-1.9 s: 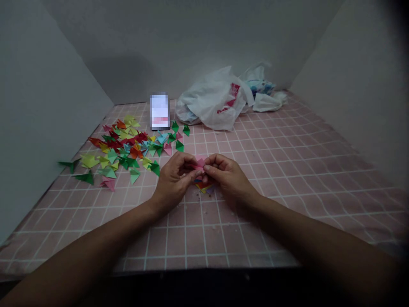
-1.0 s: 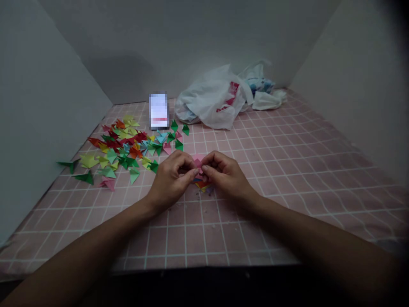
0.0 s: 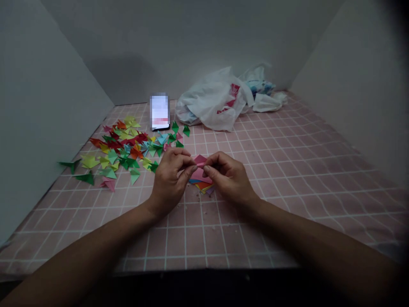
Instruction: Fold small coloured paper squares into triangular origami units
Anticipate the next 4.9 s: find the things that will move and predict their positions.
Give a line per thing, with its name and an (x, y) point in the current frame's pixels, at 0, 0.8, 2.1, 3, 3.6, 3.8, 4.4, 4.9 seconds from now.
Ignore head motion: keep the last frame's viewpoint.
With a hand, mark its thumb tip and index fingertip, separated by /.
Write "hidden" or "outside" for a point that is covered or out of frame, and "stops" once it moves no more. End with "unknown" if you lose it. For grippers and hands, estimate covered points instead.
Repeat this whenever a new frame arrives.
left hand: (196, 165)/(195, 166) (201, 170)/(196, 172) (200, 168)/(186, 164) (199, 168)/(189, 159) (191, 161)/(180, 156) (199, 166)/(191, 157) (199, 169)/(194, 162) (201, 170)/(198, 167)
right hand: (203, 167)/(206, 170) (204, 168)/(208, 173) (205, 165)/(211, 163) (200, 168)/(207, 175) (204, 164)/(212, 171) (203, 165)/(210, 173) (197, 170)/(204, 178) (200, 169)/(204, 172)

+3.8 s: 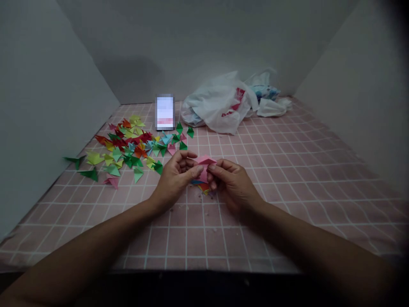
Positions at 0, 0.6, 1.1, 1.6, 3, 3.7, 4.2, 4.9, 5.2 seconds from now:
small pink folded origami paper: (206, 165) (202, 167) (202, 169) (203, 172) stops
left hand: (203, 167)/(195, 157) (202, 170)/(198, 163) (204, 171)/(202, 168) (206, 169)/(202, 173) (205, 170)/(202, 175) (205, 169)/(202, 174) (202, 165)/(199, 174) stops
right hand: (207, 166)/(213, 174) (201, 171)/(207, 179) (204, 170)/(208, 173) (204, 170)/(210, 174) (204, 171)/(207, 168) (203, 170)/(207, 171) stops

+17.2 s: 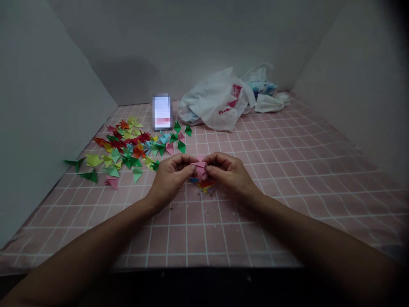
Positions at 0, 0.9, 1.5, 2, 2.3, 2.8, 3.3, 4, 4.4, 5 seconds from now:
right hand: (202, 169)/(202, 165) (202, 168)/(203, 168) (201, 169)/(204, 169) (201, 169)/(204, 172) (201, 169)/(204, 171) (200, 168)/(204, 169) (203, 165)/(203, 161) (204, 166)/(207, 173) stops

